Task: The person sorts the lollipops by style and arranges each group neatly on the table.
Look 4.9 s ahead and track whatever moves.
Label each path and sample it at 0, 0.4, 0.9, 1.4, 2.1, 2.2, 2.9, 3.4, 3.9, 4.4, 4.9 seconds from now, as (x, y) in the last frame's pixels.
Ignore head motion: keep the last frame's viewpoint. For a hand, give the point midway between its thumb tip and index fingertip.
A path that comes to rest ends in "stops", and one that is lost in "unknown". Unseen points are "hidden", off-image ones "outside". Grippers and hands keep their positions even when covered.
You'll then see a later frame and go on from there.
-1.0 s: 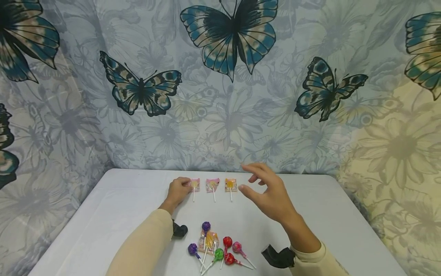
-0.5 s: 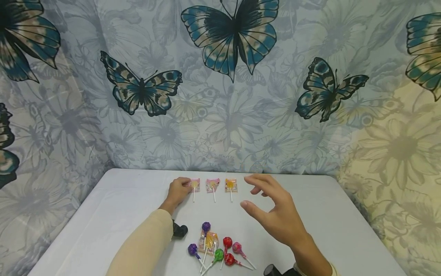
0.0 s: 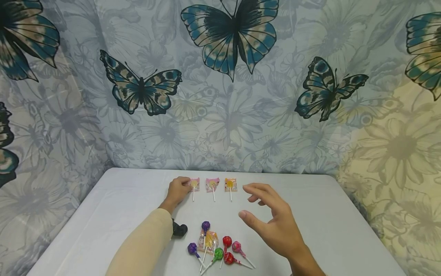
right hand: (249, 202) (246, 206) (241, 212) (229, 221) (216, 231) (215, 233) (213, 241) (208, 247) (210, 248) (213, 243) (213, 240)

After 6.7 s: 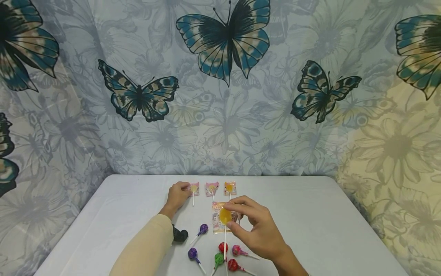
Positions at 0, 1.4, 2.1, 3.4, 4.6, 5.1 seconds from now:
flat yellow lollipop in clear wrapper: (224, 219) (252, 178) (253, 176) (251, 184) (249, 189) (249, 189)
right hand: (232, 217) (260, 178) (261, 174) (258, 182) (256, 187) (257, 187)

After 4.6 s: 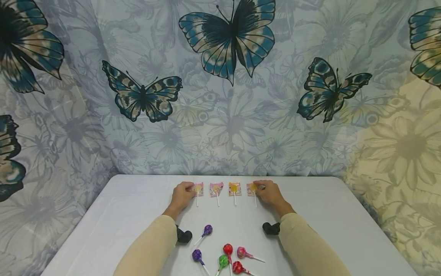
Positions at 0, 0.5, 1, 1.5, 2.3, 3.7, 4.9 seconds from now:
left hand: (200, 189) (199, 188) (198, 186) (193, 177) (204, 193) (213, 222) (213, 224)
right hand: (262, 188) (263, 187) (264, 185) (264, 179) (263, 200) (242, 251) (242, 256)

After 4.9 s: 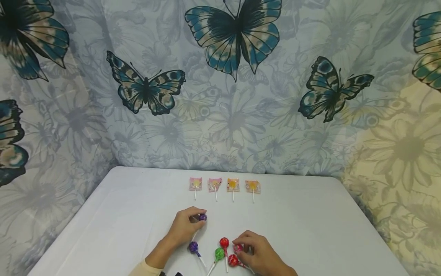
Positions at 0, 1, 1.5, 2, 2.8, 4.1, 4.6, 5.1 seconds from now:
round purple lollipop: (201, 219) (184, 204) (182, 206) stops
round pink lollipop: (239, 248) (239, 248) (239, 249) (239, 249) (242, 245) (230, 209) (216, 198) (205, 198)
left hand: (211, 218) (192, 202) (190, 203) (191, 207) stops
right hand: (239, 250) (239, 250) (240, 251) (240, 251) (243, 246) (234, 210) (220, 197) (209, 196)

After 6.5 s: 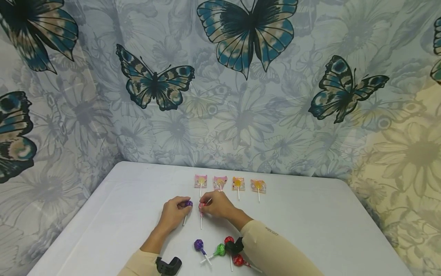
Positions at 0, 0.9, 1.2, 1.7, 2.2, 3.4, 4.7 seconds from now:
right hand: (205, 208) (207, 204) (213, 195) (231, 198) (241, 214) (234, 236) (236, 235)

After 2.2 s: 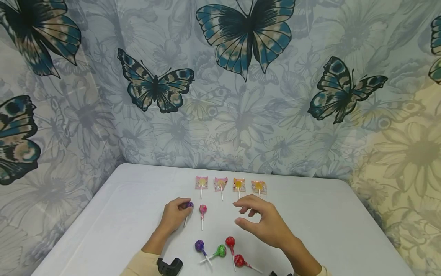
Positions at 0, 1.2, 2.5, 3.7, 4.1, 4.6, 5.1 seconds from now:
round red lollipop: (231, 244) (231, 244) (233, 237) (232, 208) (228, 201) (222, 199) (219, 203)
right hand: (240, 214) (235, 237) (236, 236) (237, 206) (232, 200) (226, 197) (223, 202)

